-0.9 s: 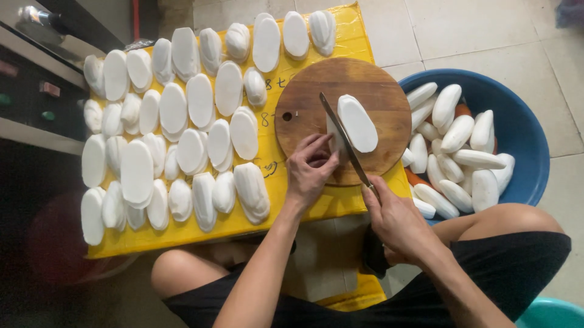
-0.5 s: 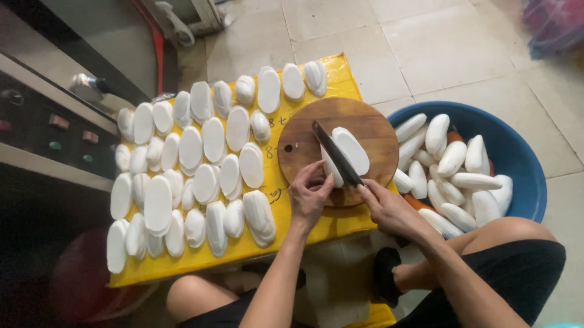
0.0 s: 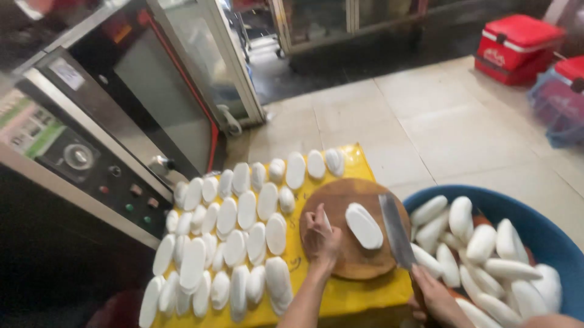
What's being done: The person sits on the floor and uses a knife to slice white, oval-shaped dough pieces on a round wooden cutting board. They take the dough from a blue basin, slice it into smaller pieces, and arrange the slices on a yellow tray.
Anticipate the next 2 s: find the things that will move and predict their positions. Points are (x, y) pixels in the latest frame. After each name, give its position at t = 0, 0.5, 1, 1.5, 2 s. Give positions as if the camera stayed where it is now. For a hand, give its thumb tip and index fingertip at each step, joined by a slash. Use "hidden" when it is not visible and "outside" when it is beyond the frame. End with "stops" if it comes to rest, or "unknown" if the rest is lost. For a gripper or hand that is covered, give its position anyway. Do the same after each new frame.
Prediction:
cleaver knife with wooden handle: (402, 251) (397, 260) (401, 268) (406, 273) (390, 268)
stack of white dough slices: (364, 226) (362, 223) (363, 219) (361, 216) (363, 212)
left hand: (332, 230)/(323, 206) (381, 233)/(358, 212) (379, 231)/(369, 218) (376, 233)/(363, 213) (379, 230)/(367, 215)
right hand: (412, 266)/(404, 276) (402, 270)/(395, 276) (414, 284)/(414, 317) (418, 290)/(416, 312) (403, 285)/(407, 315)

